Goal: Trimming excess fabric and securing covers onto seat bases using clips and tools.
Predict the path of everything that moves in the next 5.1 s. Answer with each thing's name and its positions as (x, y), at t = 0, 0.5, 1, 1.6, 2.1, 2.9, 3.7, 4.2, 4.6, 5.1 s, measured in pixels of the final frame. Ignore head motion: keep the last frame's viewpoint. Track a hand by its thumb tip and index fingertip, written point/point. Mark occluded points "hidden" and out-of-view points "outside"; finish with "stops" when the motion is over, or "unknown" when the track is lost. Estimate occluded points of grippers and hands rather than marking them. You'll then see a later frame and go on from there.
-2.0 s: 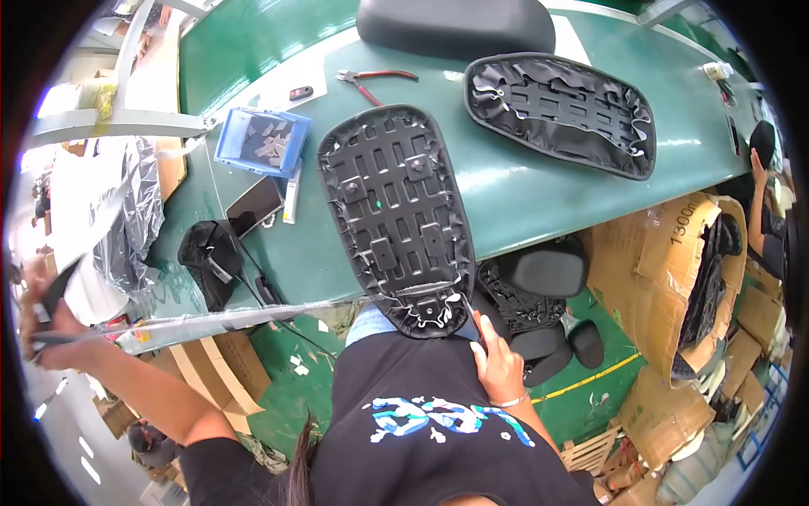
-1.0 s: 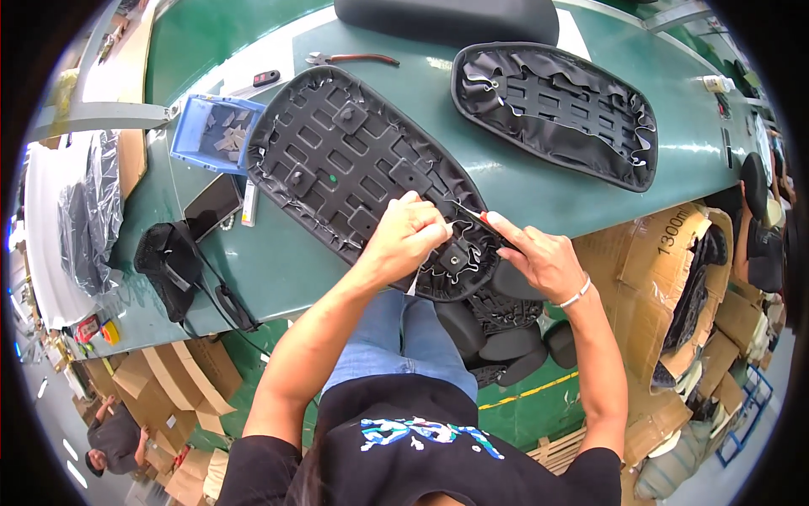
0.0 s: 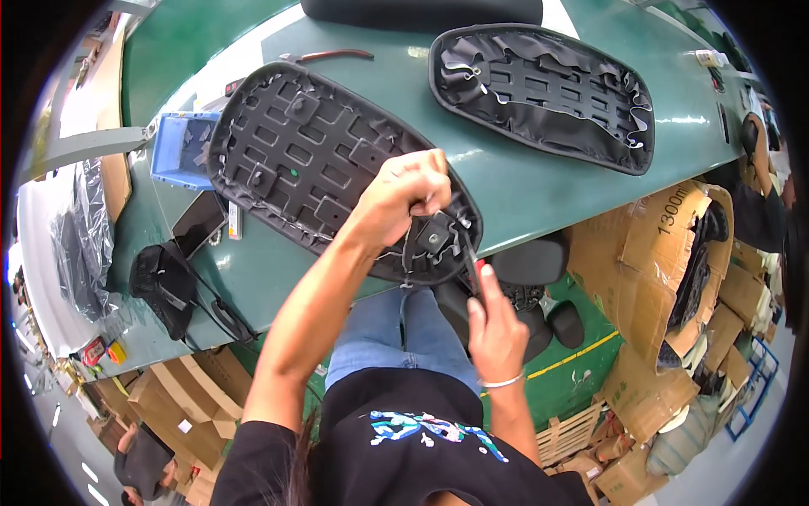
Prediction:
black seat with ribbed plastic base: (339, 171) (362, 155) (360, 147) (363, 148) (358, 154) (400, 207) (336, 215) (280, 195) (306, 201) outside
red utility knife: (478, 269) (514, 213) (531, 252) (497, 235) (502, 253) (533, 203) (465, 185) (417, 252) (446, 122) outside
short black and white fabric scrap: hidden hidden hidden hidden hidden (462, 147) (430, 140) (341, 125) (301, 152) (271, 177)
left hand: (450, 186)/(434, 196) (481, 194)/(475, 188) (478, 222)/(448, 206) (472, 193)/(469, 189) (481, 219)/(471, 211) (435, 132)/(415, 153) (423, 147)/(422, 139) (358, 102)/(375, 129) (292, 168)/(299, 166) (217, 28)/(238, 19)
right hand: (480, 301)/(496, 265) (517, 239)/(523, 200) (518, 268)/(538, 238) (497, 259)/(508, 218) (500, 266)/(513, 226) (534, 230)/(540, 185) (461, 214)/(476, 171) (420, 255)/(452, 219) (428, 125)/(442, 109) outside

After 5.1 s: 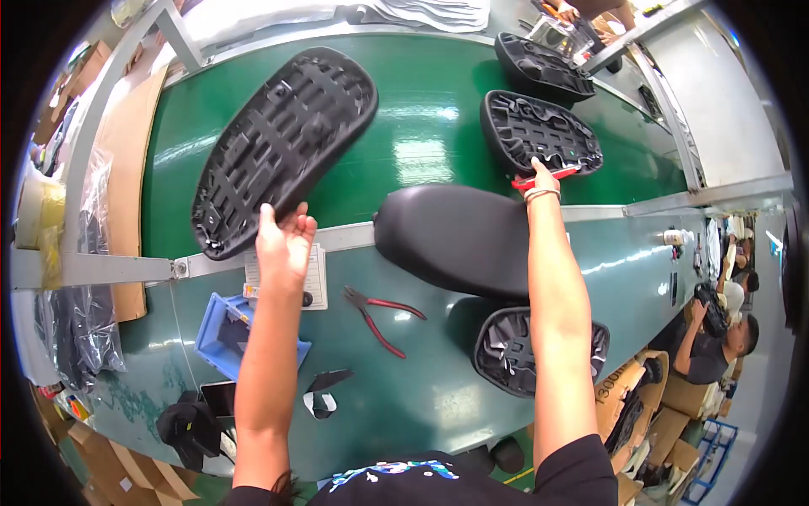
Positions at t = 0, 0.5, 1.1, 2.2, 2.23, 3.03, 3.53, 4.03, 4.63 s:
black seat with ribbed plastic base: (283, 149) (230, 192) (230, 192) hidden hidden hidden hidden hidden hidden
black seat with ribbed plastic base: (541, 134) (440, 327) (414, 448) (416, 481) (418, 488) (409, 450) (405, 479) (411, 483) (414, 488)
red utility knife: (544, 178) (546, 360) (485, 452) (469, 439) (470, 444) (487, 455) (494, 450) (472, 469) (445, 497)
long black and white fabric strip: hidden hidden (450, 427) (448, 447) (447, 450) (386, 458) (415, 473) (396, 455) (421, 452)
left hand: (269, 203)/(292, 201) (335, 314)/(345, 292) (441, 399)/(430, 396) (444, 454)/(437, 448) (449, 464)/(442, 456) (361, 450)/(362, 439) (449, 451)/(445, 447) (399, 450)/(394, 456) (442, 437)/(425, 441)
right hand: (532, 160)/(537, 166) (514, 378)/(524, 361) (472, 460)/(481, 442) (472, 448)/(472, 428) (470, 453)/(474, 432) (469, 466)/(493, 448) (494, 455)/(508, 435) (468, 481)/(477, 465) outside/(458, 493)

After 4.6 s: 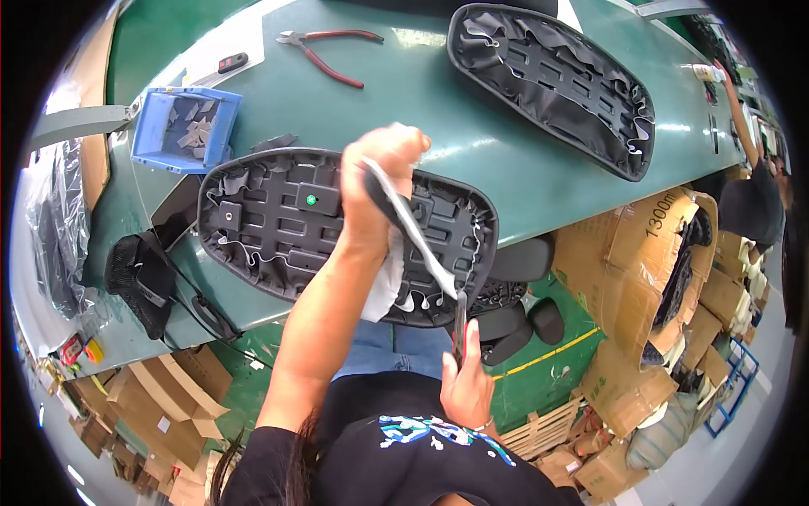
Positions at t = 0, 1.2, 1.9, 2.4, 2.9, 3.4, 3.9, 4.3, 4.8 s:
black seat with ribbed plastic base: (348, 235) (382, 219) (373, 234) (349, 240) (298, 261) (334, 253) (329, 254) (333, 262) (344, 246)
red utility knife: (460, 331) (447, 118) (466, 256) (422, 186) (454, 257) (469, 287) (428, 240) (478, 291) (479, 313)
long black and white fabric strip: (402, 221) (405, 229) (218, 185) (273, 223) (342, 275) (321, 303) (305, 296) (296, 310) (375, 303)
left hand: (406, 138)/(388, 169) (398, 131)/(375, 147) unknown
right hand: (445, 356)/(479, 322) (466, 147)/(415, 108) (465, 287)/(469, 246) (434, 213)/(426, 157) (468, 284)/(455, 246) (480, 312)/(474, 282) (454, 266)/(431, 228) (486, 315)/(485, 284) (477, 339)/(489, 304)

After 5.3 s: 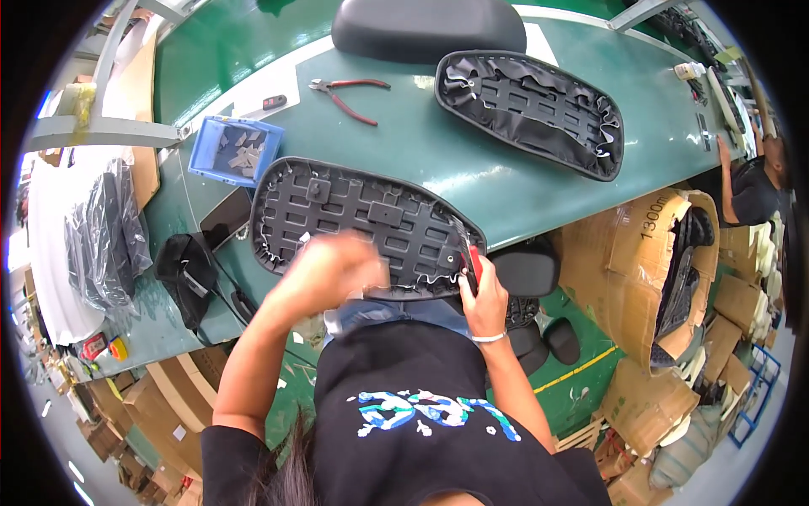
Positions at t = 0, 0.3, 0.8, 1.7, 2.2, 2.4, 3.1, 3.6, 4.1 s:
black seat with ribbed plastic base: (368, 230) (385, 233) (397, 230) (396, 206) (376, 191) (394, 208) (365, 199) (351, 201) (375, 213)
red utility knife: (473, 262) (514, 183) (459, 122) (473, 161) (465, 193) (476, 210) (472, 234) (443, 187) (472, 172)
thin fabric offcut: hidden hidden hidden (424, 157) (415, 173) (439, 219) (338, 194) (309, 225) hidden
left hand: (379, 281)/(376, 274) (348, 180)/(347, 165) (387, 177)/(374, 169) (423, 164)/(415, 171) (404, 195)/(396, 197) (434, 275)/(421, 275) (303, 235)/(296, 236) (246, 237)/(238, 240) (341, 211)/(346, 213)
right hand: (462, 278)/(477, 254) (498, 197)/(515, 180) (444, 149)/(454, 127) (479, 185)/(465, 144) (471, 214)/(466, 174) (484, 228)/(484, 187) (479, 261)/(478, 221) (454, 212)/(445, 171) (459, 191)/(465, 180)

